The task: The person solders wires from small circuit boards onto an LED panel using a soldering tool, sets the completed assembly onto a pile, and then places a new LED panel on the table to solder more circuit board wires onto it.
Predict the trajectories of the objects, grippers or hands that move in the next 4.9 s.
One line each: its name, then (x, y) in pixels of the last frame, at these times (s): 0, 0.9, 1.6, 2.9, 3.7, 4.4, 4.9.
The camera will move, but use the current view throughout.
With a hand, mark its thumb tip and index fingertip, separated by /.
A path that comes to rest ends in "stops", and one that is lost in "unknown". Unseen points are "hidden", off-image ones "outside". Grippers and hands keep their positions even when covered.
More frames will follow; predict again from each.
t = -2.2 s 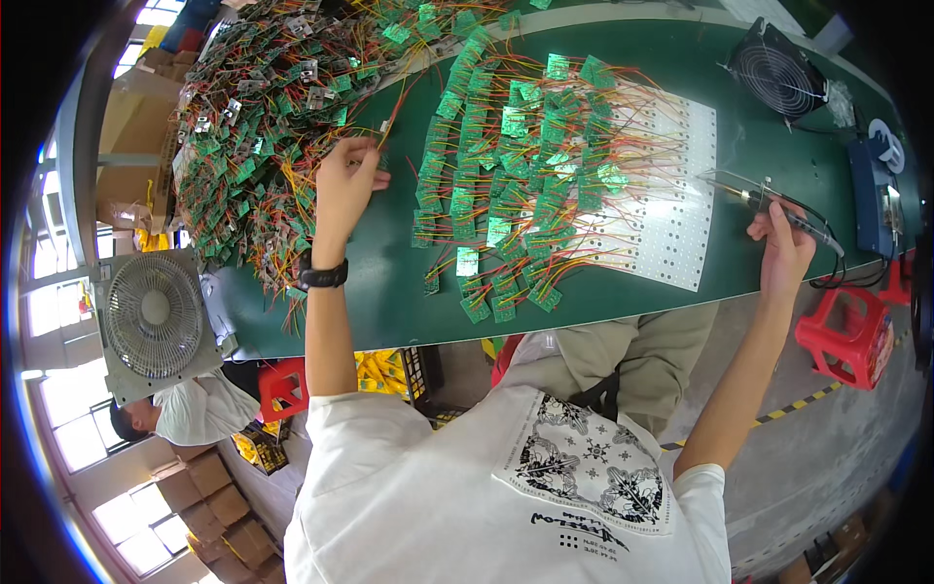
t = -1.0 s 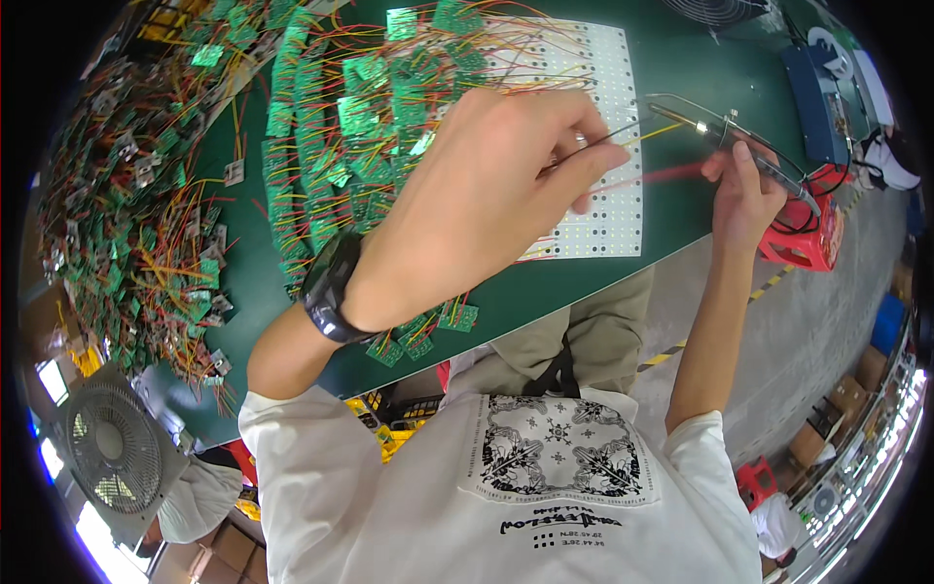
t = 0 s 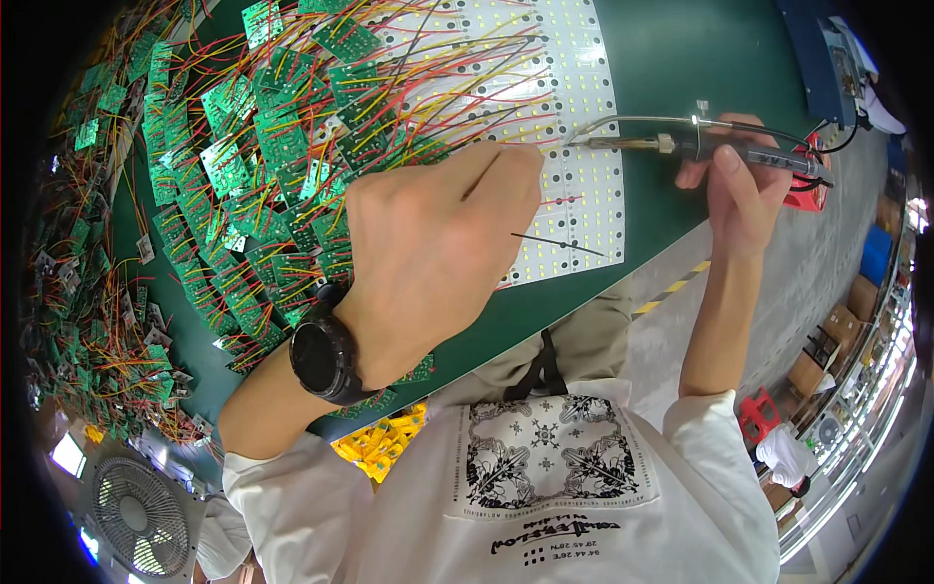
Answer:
left hand: (511, 177)/(516, 167) (528, 178)/(526, 164) (548, 184)/(521, 180) (523, 165)/(516, 155) (519, 163)/(513, 159) (569, 221)/(561, 206) (554, 219)/(521, 225)
right hand: (723, 148)/(715, 113) (743, 145)/(728, 111) (731, 142)/(714, 112) (724, 156)/(714, 118) (727, 156)/(716, 117) (724, 148)/(717, 117) (727, 138)/(714, 111)

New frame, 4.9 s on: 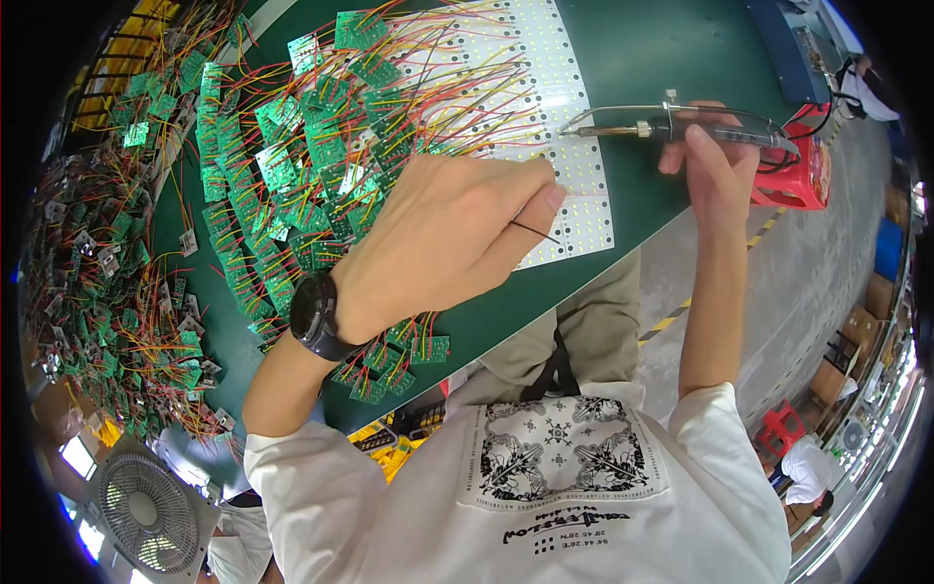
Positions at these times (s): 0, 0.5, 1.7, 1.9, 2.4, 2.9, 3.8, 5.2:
soldering iron with solder feed tube: (682, 131) (676, 143) (678, 145) (687, 135) (689, 111) (682, 106) (696, 107) (692, 113)
left hand: (542, 202)/(518, 212) (518, 183)/(521, 174) (510, 189)/(518, 179) (511, 183)/(518, 173) (531, 217)/(518, 169) (192, 230)/(169, 221) (233, 307)/(233, 279) (537, 213)/(554, 212)
right hand: (693, 127)/(681, 107) (690, 140)/(680, 112) (689, 143)/(679, 115) (701, 136)/(688, 105) (692, 115)/(680, 97) (690, 104)/(675, 84) (707, 108)/(694, 91) (703, 115)/(689, 97)

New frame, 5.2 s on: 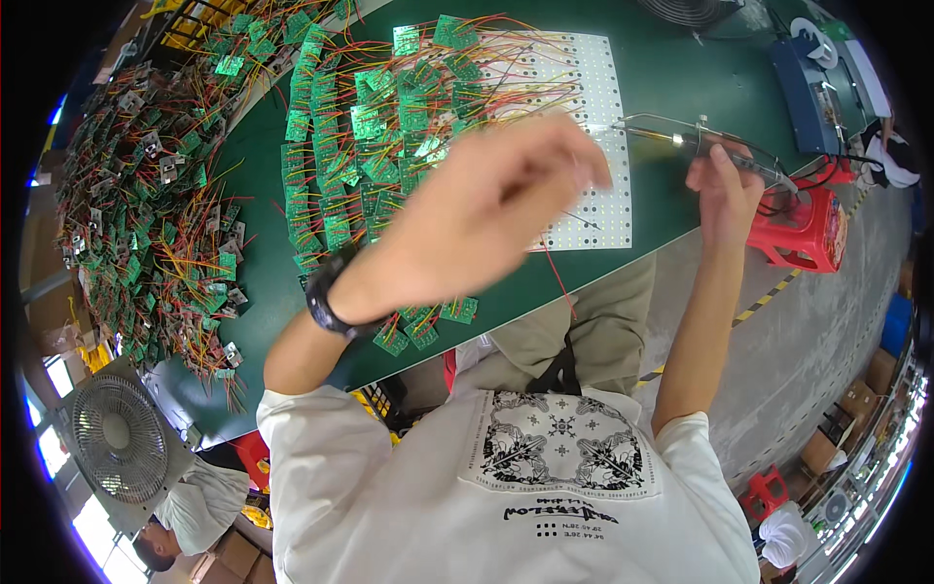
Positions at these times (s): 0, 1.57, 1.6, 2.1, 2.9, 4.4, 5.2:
soldering iron with solder feed tube: (708, 146) (708, 144) (707, 143) (702, 138) (707, 133) (711, 150) (710, 175)
small green circuit board with wires: hidden hidden hidden hidden (254, 258) (487, 191) hidden
left hand: (580, 176)/(591, 181) (196, 141)/(184, 141) (195, 174)/(183, 178) (215, 260)/(232, 279) (245, 259)/(226, 270) (580, 241)/(589, 238) (553, 199)/(572, 177)
right hand: (717, 147)/(707, 133) (716, 143)/(708, 128) (719, 145)/(712, 130) (716, 140)/(707, 125) (719, 138)/(709, 123) (722, 148)/(711, 134) (718, 174)/(713, 151)

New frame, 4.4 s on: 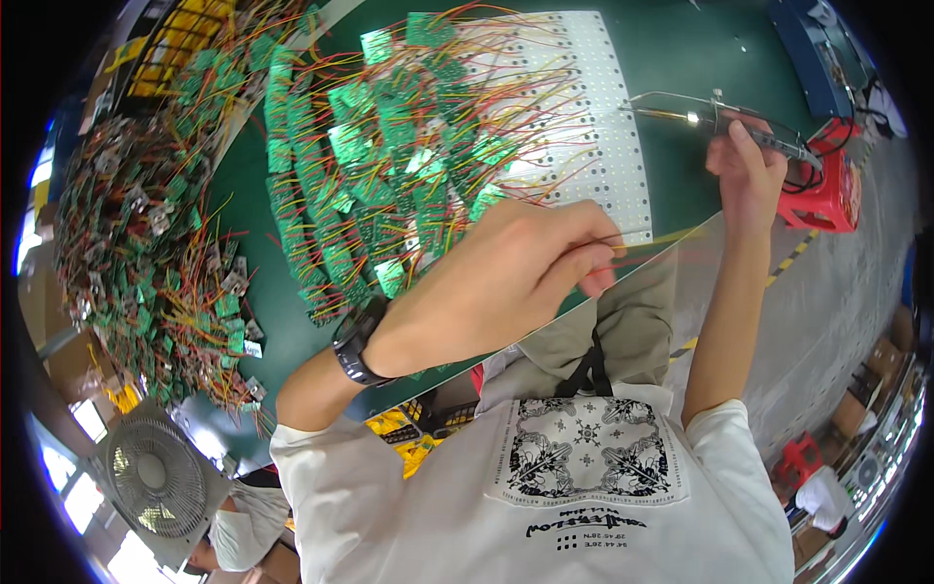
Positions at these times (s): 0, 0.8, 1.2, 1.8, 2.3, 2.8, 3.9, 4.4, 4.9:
soldering iron with solder feed tube: (725, 126) (728, 154) (709, 165) (712, 163) (714, 161) (721, 152) (701, 164) stops
left hand: (596, 248)/(605, 244) (563, 199)/(581, 173) (566, 192)/(574, 172) (565, 192)/(575, 173) (565, 192)/(575, 173) (558, 200)/(565, 183) (570, 184)/(567, 173) stops
right hand: (737, 124)/(723, 108) (736, 154)/(728, 128) (722, 163)/(716, 137) (722, 165)/(719, 138) (723, 164)/(716, 135) (734, 156)/(724, 127) (717, 166)/(710, 142) (718, 168)/(714, 140) (725, 173)/(717, 143)

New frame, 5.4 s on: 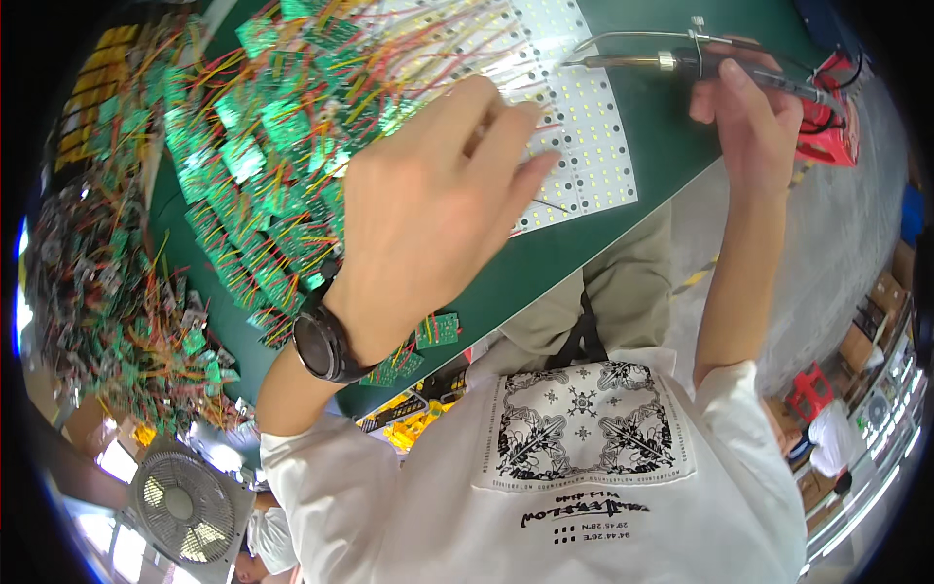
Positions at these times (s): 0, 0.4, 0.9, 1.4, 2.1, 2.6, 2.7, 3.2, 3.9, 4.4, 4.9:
soldering iron with solder feed tube: (708, 64) (707, 44) (719, 37) (709, 28) (715, 43) (716, 57) (721, 64) (709, 103) (710, 103) (711, 103) (719, 105)
small green circuit board with wires: hidden hidden (214, 340) (299, 391) (397, 406) (397, 308) (397, 286) (405, 179) stops
left hand: (531, 166)/(529, 123) (251, 264)/(214, 258) (229, 348)/(214, 370) (278, 392)/(288, 380) (364, 387)/(375, 365) (559, 191)/(546, 188) (528, 180)/(539, 158) (524, 183)/(536, 165) (512, 188)/(526, 174) stops
right hand: (730, 69)/(711, 48) (722, 50)/(705, 28) (719, 38)/(702, 21) (721, 33)/(706, 14) (727, 41)/(708, 22) (735, 58)/(719, 41) (741, 69)/(722, 49) (730, 103)/(712, 69) unknown

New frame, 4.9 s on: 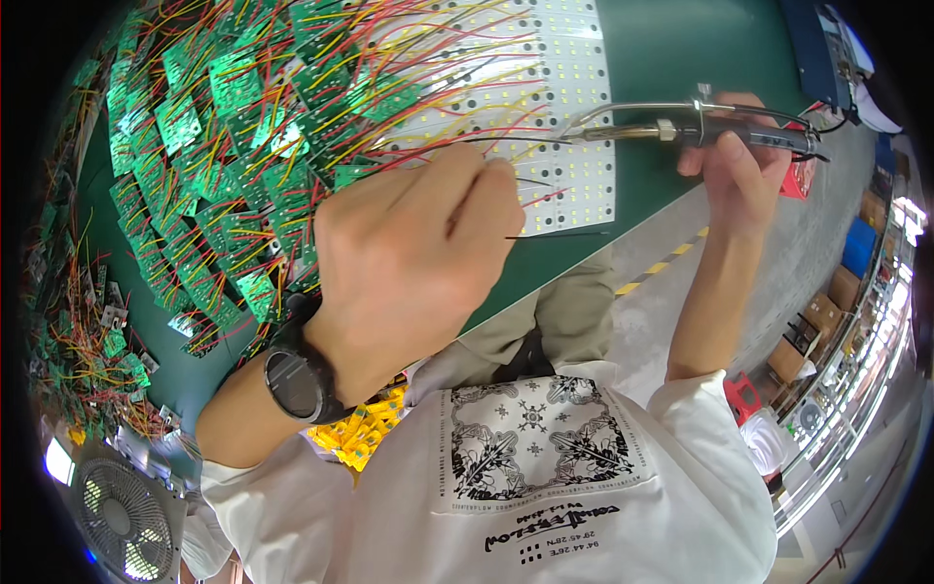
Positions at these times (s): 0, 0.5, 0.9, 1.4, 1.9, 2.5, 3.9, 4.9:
soldering iron with solder feed tube: (708, 133) (712, 122) (689, 115) (694, 135) (691, 140) (688, 142) (726, 53) (722, 46)
small green circuit board with wires: hidden hidden hidden hidden hidden hidden (141, 378) (212, 417)
left hand: (484, 191)/(503, 177) (532, 203)/(531, 192) (529, 198)/(548, 186) (508, 182)/(531, 169) unknown
right hand: (724, 136)/(713, 91) (736, 120)/(719, 89) (720, 118)/(706, 87) (722, 145)/(706, 107) (719, 155)/(705, 114) (719, 152)/(708, 114) (739, 65)/(725, 47) (742, 60)/(727, 41)

